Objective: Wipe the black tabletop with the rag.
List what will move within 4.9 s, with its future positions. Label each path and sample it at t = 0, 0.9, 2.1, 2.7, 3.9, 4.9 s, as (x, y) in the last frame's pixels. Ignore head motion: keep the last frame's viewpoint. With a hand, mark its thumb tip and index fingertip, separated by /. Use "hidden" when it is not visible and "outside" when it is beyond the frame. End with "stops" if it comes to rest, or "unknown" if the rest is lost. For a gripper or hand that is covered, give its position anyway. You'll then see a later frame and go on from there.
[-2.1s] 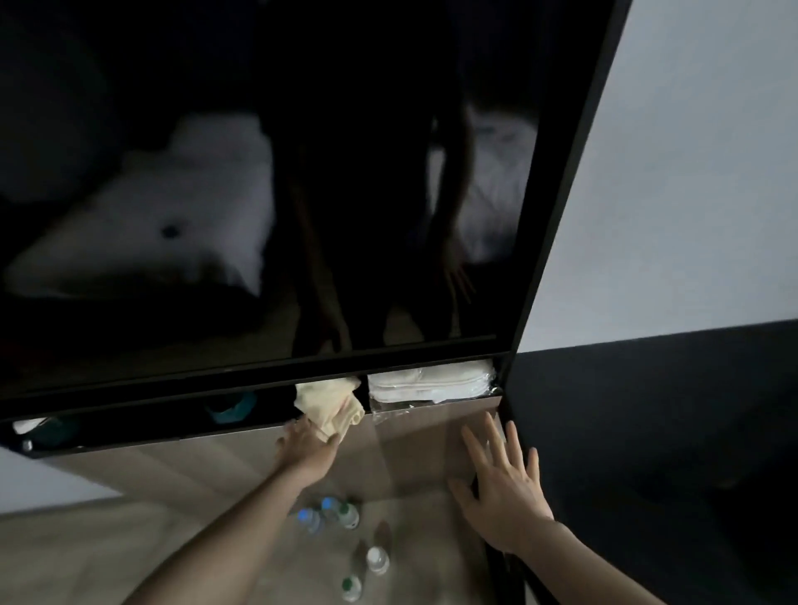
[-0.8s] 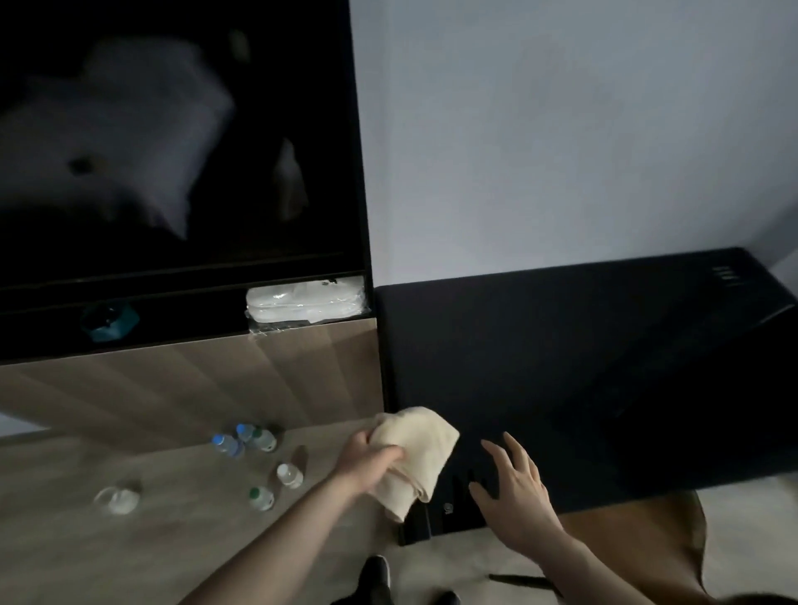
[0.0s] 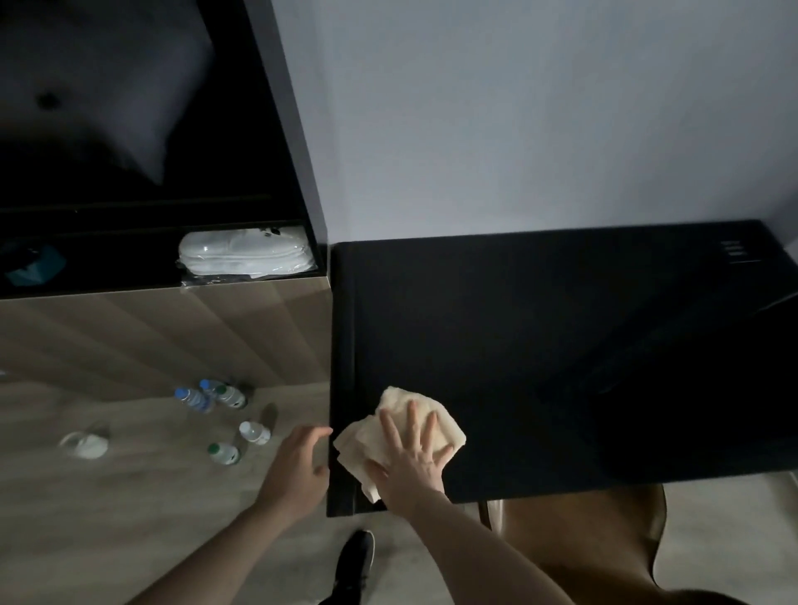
pale yellow rag: (398, 439) (535, 463) (757, 441) outside outside (781, 416)
left hand: (317, 470)/(329, 433) (463, 506)/(430, 444) (673, 499)/(635, 447) (723, 460)/(667, 413) (715, 493)/(655, 454) (658, 493)/(607, 452)
right hand: (369, 460)/(384, 409) (501, 486)/(512, 434) (737, 447)/(730, 413) (790, 425)/(778, 388) outside (735, 417)/(747, 383)

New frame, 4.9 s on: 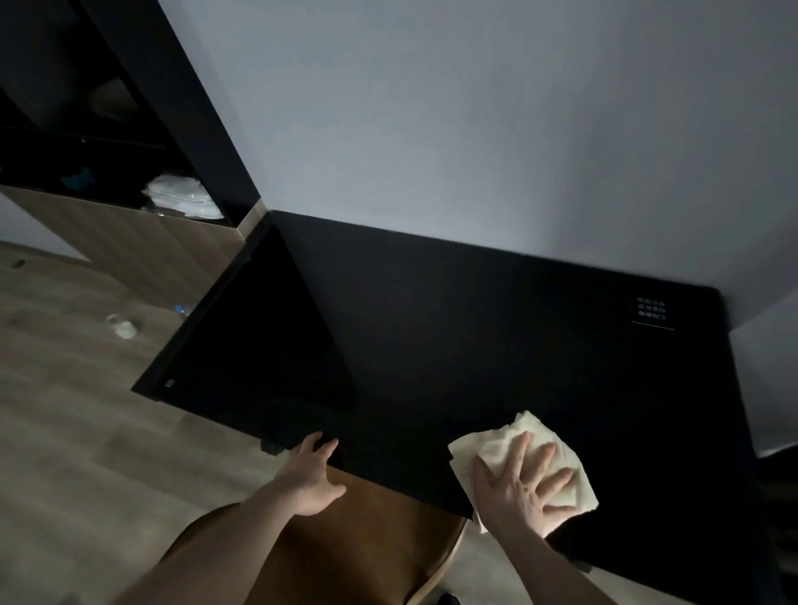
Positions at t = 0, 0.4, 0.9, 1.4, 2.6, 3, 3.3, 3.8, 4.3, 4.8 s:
pale yellow rag: (521, 473) (378, 437) (366, 430) (349, 417) (254, 373) (350, 409) (455, 460) (393, 426) (453, 441) (667, 491)
left hand: (347, 481)/(338, 433) (251, 430)/(235, 384) (212, 431)/(212, 386) (189, 390)/(178, 343) (206, 397)/(210, 341) (290, 423)/(277, 371) (324, 449)/(289, 387) (328, 447)/(292, 387) (389, 459)/(375, 417) (501, 482)/(471, 420)
right hand: (478, 456)/(525, 435) (342, 431)/(384, 401) (335, 434)/(377, 401) (315, 406)/(361, 392) (225, 387)/(257, 352) (320, 421)/(356, 384) (420, 461)/(465, 430) (360, 424)/(398, 397) (426, 450)/(451, 412) (631, 490)/(665, 456)

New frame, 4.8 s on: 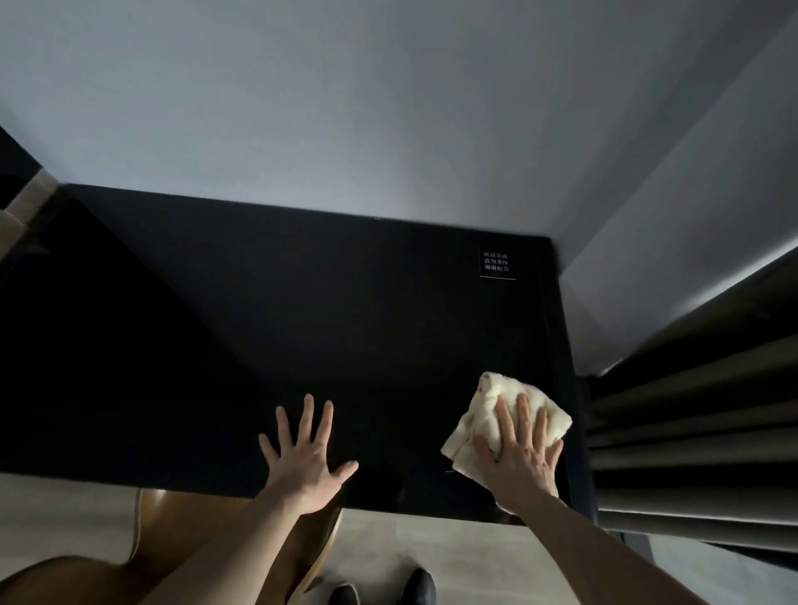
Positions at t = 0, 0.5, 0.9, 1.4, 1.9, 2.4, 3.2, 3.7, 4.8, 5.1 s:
pale yellow rag: (506, 430) (444, 430) (525, 420) (576, 414) (467, 423) (467, 409) (270, 405) (248, 410) outside outside
left hand: (359, 459)/(325, 402) (358, 463)/(326, 397) (429, 460)/(392, 419) (483, 455)/(449, 413) (345, 492)/(312, 439) (310, 480)/(284, 428) (138, 466)/(120, 404) outside outside outside
right hand: (477, 437)/(504, 398) (411, 446)/(425, 398) (509, 446)/(504, 394) (560, 435)/(556, 393) (435, 440)/(438, 394) (424, 426)/(453, 384) (224, 415)/(263, 372) (193, 418)/(246, 380) outside (53, 422)/(106, 381)

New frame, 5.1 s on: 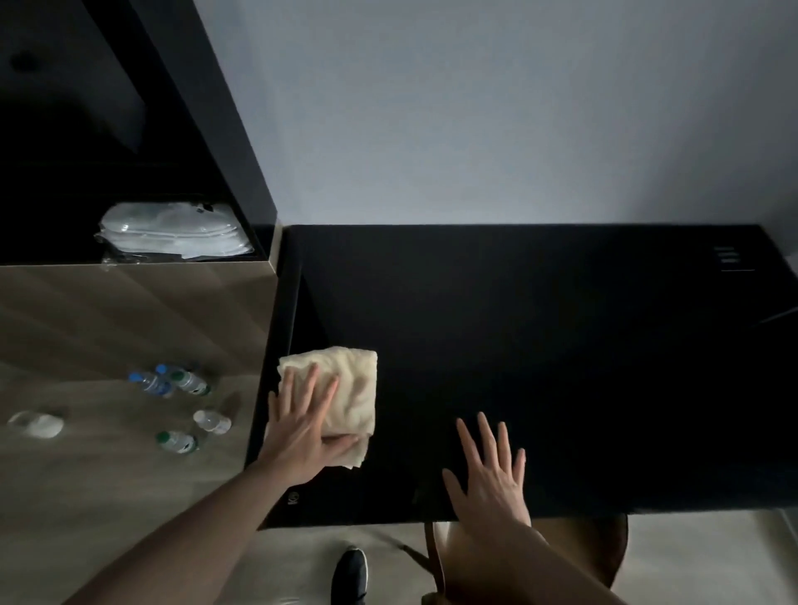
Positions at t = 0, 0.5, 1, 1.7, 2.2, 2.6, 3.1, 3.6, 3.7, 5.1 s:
pale yellow rag: (328, 402) (442, 405) (458, 414) (529, 401) (734, 382) (765, 386) (794, 370) outside outside (752, 357)
left hand: (359, 438)/(334, 377) (486, 425)/(446, 380) (405, 489)/(348, 436) (446, 485)/(410, 428) (661, 477)/(600, 421) (678, 473)/(622, 409) (767, 448)/(695, 381) (797, 421)/(727, 362) (779, 423)/(710, 373) (595, 480)/(546, 423)
right hand: (447, 467)/(465, 420) (570, 495)/(581, 447) (464, 444)/(466, 387) (494, 424)/(493, 375) (701, 399)/(696, 356) (725, 404)/(721, 358) (776, 402)/(765, 357) outside outside (704, 373)/(709, 331)

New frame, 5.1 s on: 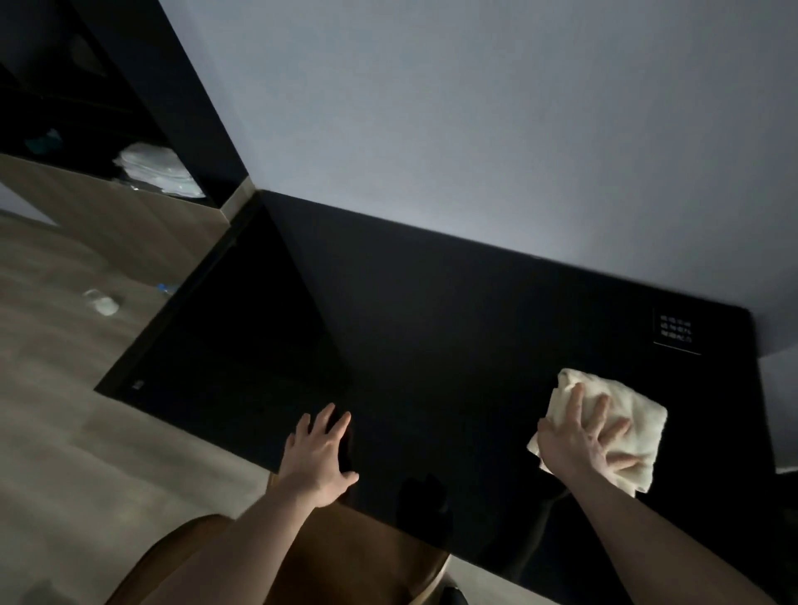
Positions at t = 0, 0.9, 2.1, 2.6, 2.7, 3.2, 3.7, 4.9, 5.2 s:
pale yellow rag: (601, 430) (365, 373) (192, 288) (227, 282) (232, 286) (295, 343) (293, 319) (463, 381) (464, 380)
left hand: (360, 471)/(347, 406) (176, 412)/(185, 354) (184, 316)/(206, 270) (238, 306)/(241, 262) (247, 309)/(245, 269) (308, 376)/(308, 328) (304, 346)/(298, 298) (484, 420)/(464, 362) (486, 415)/(468, 363)
right hand: (542, 428)/(573, 389) (342, 379)/(383, 347) (224, 326)/(251, 296) (268, 394)/(310, 364) (272, 398)/(311, 364) (346, 469)/(399, 437) (352, 480)/(397, 434) (593, 530)/(619, 478) (619, 539)/(623, 476)

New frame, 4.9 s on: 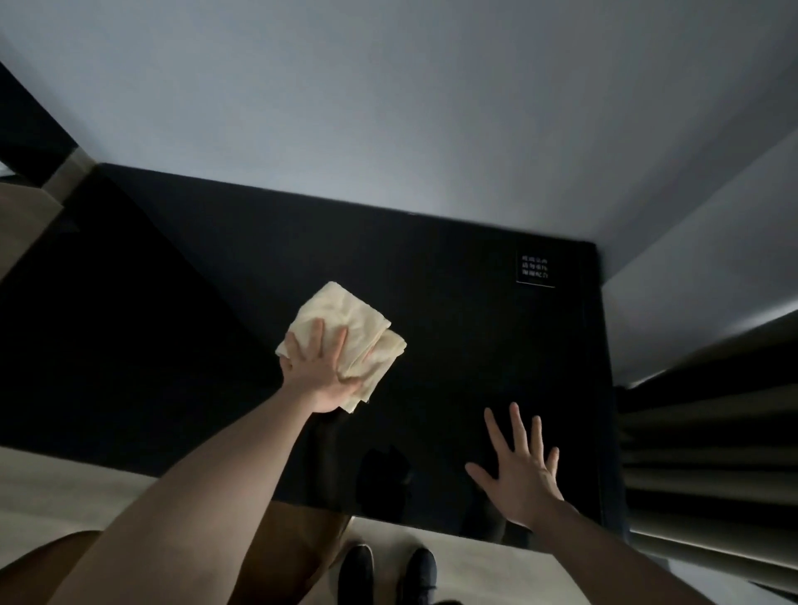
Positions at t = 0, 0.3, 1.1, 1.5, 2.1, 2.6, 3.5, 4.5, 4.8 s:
pale yellow rag: (342, 344) (344, 344) (588, 346) (590, 345) (498, 337) (581, 350) (437, 369) (330, 342) (234, 337)
left hand: (365, 379)/(342, 325) (369, 374)/(347, 326) (613, 389)/(596, 331) (421, 400)/(381, 341) (352, 441)/(304, 365) (370, 475)/(323, 398) (264, 489)/(257, 410) (120, 401)/(102, 342) (15, 378)/outside
right hand: (468, 460)/(490, 409) (491, 463)/(493, 406) (650, 401)/(644, 356) (567, 348)/(581, 316) (464, 355)/(477, 310) (554, 365)/(566, 317) (397, 381)/(419, 339) (272, 343)/(322, 312) (176, 317)/(243, 301)

